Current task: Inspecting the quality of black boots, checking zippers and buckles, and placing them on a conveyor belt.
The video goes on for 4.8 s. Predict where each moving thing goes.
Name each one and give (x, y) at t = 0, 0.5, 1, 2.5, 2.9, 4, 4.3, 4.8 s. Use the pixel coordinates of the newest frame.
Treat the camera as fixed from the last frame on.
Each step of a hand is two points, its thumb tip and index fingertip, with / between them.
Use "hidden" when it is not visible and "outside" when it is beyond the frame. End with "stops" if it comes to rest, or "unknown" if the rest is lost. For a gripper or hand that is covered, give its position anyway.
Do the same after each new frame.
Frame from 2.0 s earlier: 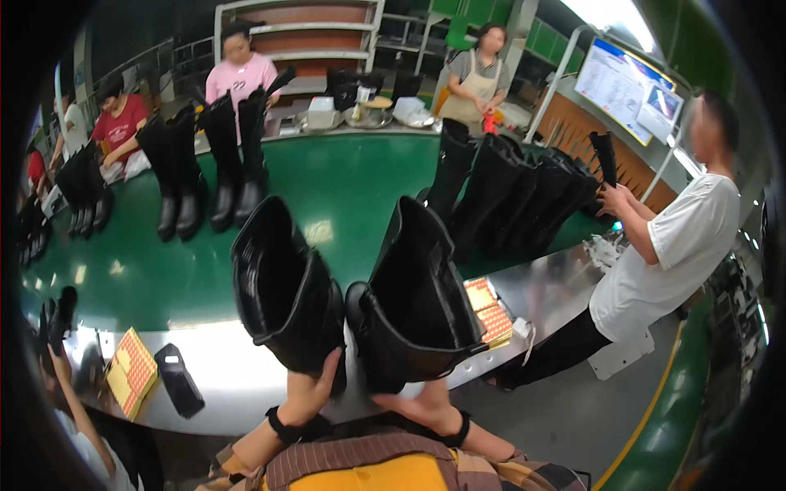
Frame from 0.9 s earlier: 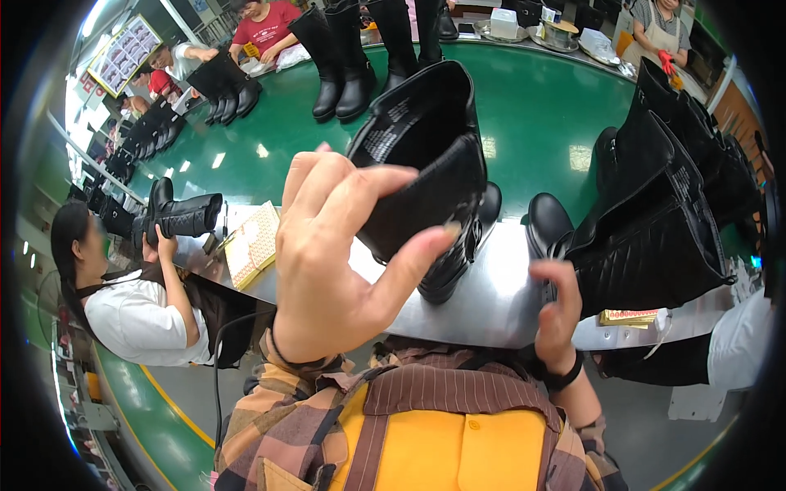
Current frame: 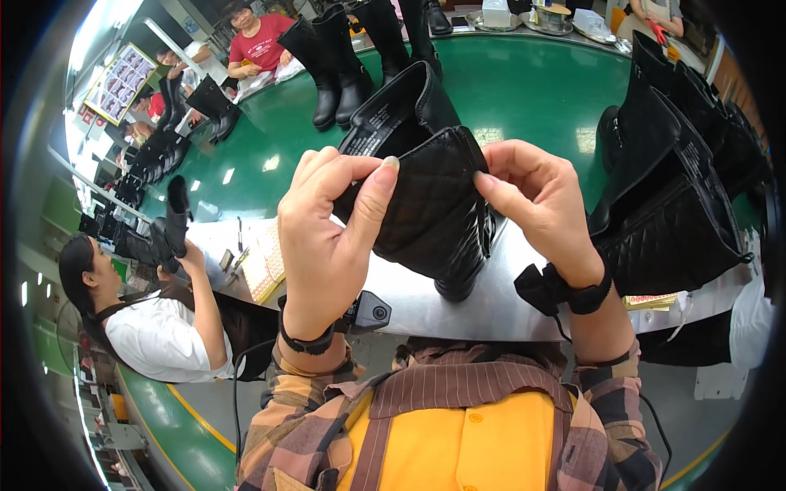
black quilted tall boot: (424, 194) (424, 196) (424, 198) (430, 272) (402, 185) (377, 199) (461, 174) (426, 197)
right hand: (473, 174)/(472, 167) (483, 184)/(475, 172) (485, 192)/(479, 179) (511, 159)/(477, 151) (486, 156)/(468, 144) (453, 268)/(455, 280) (463, 238)/(470, 261) (457, 163)/(462, 213)

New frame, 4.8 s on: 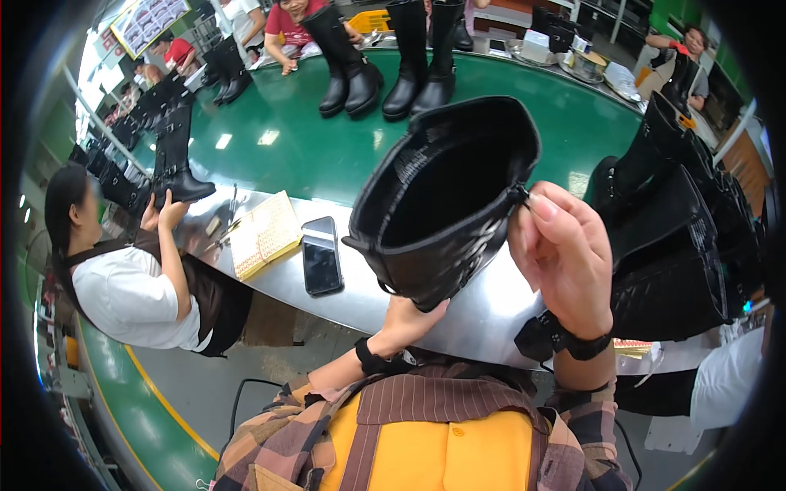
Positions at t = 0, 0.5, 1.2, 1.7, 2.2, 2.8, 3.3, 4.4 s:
black quilted tall boot: (442, 209) (438, 208) (442, 208) (422, 207) (390, 208) stops
black quilted tall boot: (663, 270) (663, 270) (663, 270) (663, 270) (663, 270) (671, 284) (642, 273) (638, 264)
left hand: (448, 300)/(442, 276) (448, 306)/(428, 268) (404, 125)/(410, 77) (378, 132)/(387, 81) (450, 424)/(459, 396) (536, 294)/(540, 286) (557, 303)/(550, 305) (515, 342)/(514, 342)
right hand: (542, 196)/(532, 242) (523, 270)/(513, 288) (505, 317)/(506, 323) (500, 318)/(501, 322) unknown

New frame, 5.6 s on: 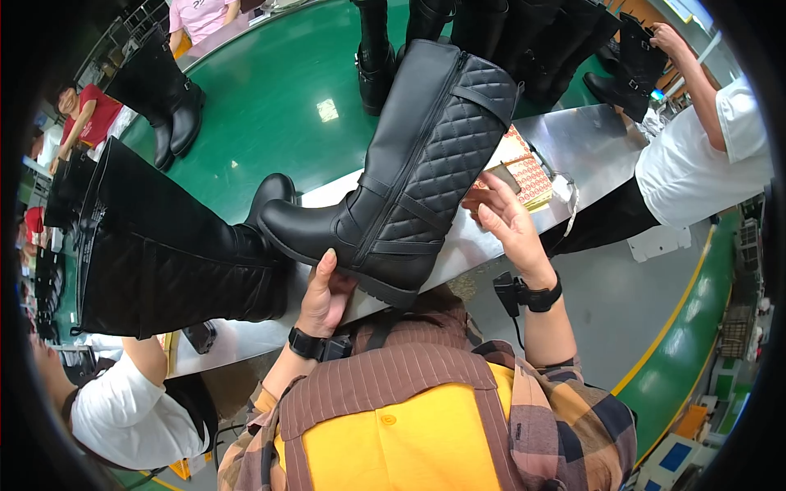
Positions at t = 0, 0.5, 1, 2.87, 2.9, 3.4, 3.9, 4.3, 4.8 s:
black quilted tall boot: (178, 258) (178, 258) (178, 258) (178, 258) (178, 258) (178, 258) (178, 258) (174, 235) (163, 247)
black quilted tall boot: (411, 178) (416, 181) (420, 185) (419, 192) (418, 191) (414, 191) (303, 187) (168, 308) (147, 304)
left hand: (329, 254)/(341, 237) (330, 254)/(341, 237) (334, 256)/(344, 236) (341, 260)/(348, 233) (341, 260)/(348, 233) (338, 243)/(354, 237) (293, 332)/(276, 327) (279, 287)/(249, 267) (300, 276)/(247, 250)
right hand: (477, 212)/(479, 174) (529, 170)/(532, 162) (528, 170)/(531, 161) (468, 104)/(494, 43) (470, 108)/(495, 39) (474, 61)/outside outside/(294, 8) (304, 288)/(139, 123) (165, 331)/(87, 259)

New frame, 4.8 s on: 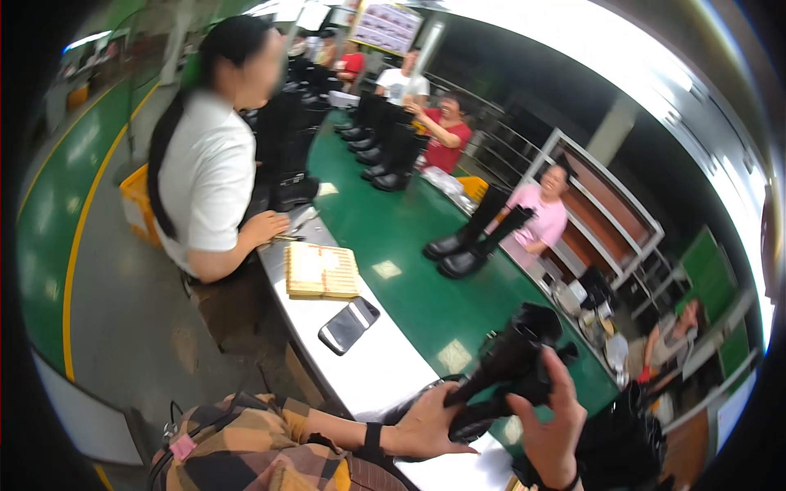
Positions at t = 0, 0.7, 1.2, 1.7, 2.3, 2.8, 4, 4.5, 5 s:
black quilted tall boot: (491, 362) (500, 311) (566, 286) (530, 271) stops
black quilted tall boot: (516, 393) (501, 375) (570, 308) (538, 288) (548, 294) stops
left hand: (472, 444)/(468, 403) (452, 393)/(454, 383) (562, 304)/(557, 299) (532, 292)/(521, 286) (495, 406)/(482, 406) (437, 436)/(430, 443) (444, 439)/(427, 447) (450, 444)/(432, 451) (447, 440)/(434, 448)
right hand: (499, 404)/(541, 351) outside/(460, 490) outside/(461, 489) outside (456, 489)/(460, 489) (461, 487)/(462, 489) (452, 488)/(458, 488) (457, 488)/(463, 489) (551, 475)/(568, 465)

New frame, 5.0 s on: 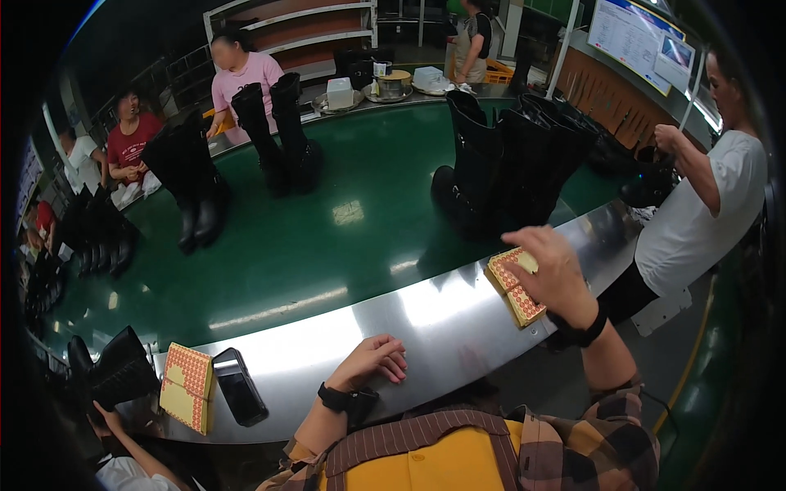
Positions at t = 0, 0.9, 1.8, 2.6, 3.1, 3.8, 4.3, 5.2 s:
black buckled tall boot: (473, 166) (472, 177) (447, 243) (438, 247) (432, 254) (430, 268) stops
black buckled tall boot: (513, 160) (526, 172) (486, 267) (510, 250) stops
small metal thread snips: hidden hidden hidden hidden (584, 230) (526, 313) (492, 326) (588, 288)
left hand: (398, 340)/(402, 354) (402, 340)/(405, 351) (415, 343)/(366, 297) (442, 328)/(385, 278) (446, 333)/(398, 291) (457, 325)/(460, 316) (443, 333)/(448, 330) (408, 345)/(410, 346)
right hand: (513, 267)/(515, 243) (508, 143)/(526, 118) (474, 209)/(497, 181) (567, 256)/(573, 251) (587, 233)/(589, 231) (541, 320)/(532, 314) (488, 331)/(499, 317) (572, 285)/(583, 270)

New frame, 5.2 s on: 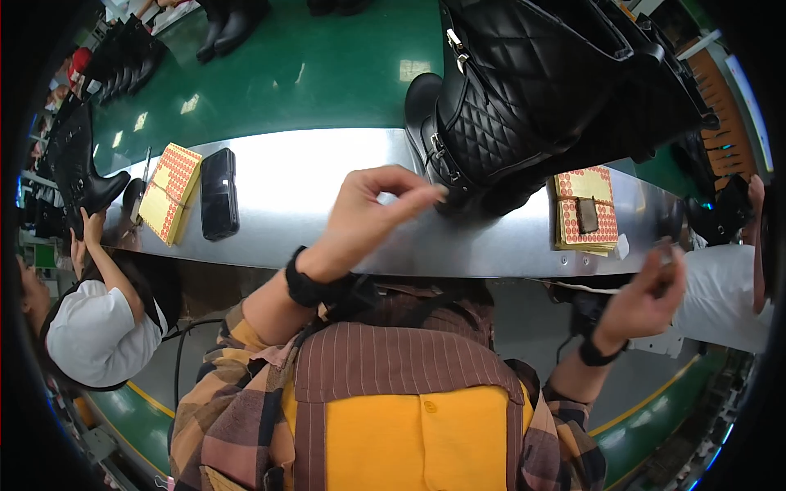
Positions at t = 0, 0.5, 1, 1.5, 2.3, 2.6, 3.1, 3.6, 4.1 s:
black buckled tall boot: (510, 110) (510, 110) (403, 77) (326, 68) (278, 38) (278, 38) (318, 32) (364, 72) (295, 130)
black buckled tall boot: (632, 123) (632, 123) (536, 77) (607, 133) (621, 161) stops
small metal thread snips: (667, 252) (631, 193) (631, 193) (631, 193) hidden hidden hidden hidden hidden
left hand: (429, 193)/(430, 196) (417, 192)/(364, 117) (431, 164)/(419, 113) (312, 104)/(333, 97) (203, 206)/(86, 149) (295, 37)/outside (406, 225)/(332, 176) (427, 338)/(400, 292) (234, 314)/(214, 271)
right hand: (644, 237)/(662, 229) (636, 191)/(649, 168) (490, 176)/(549, 133) (570, 174)/(577, 163) (539, 273)/(560, 272) (454, 202)/(454, 198) (431, 135)/(444, 91) (384, 107)/(395, 89) (428, 61)/(413, 69)

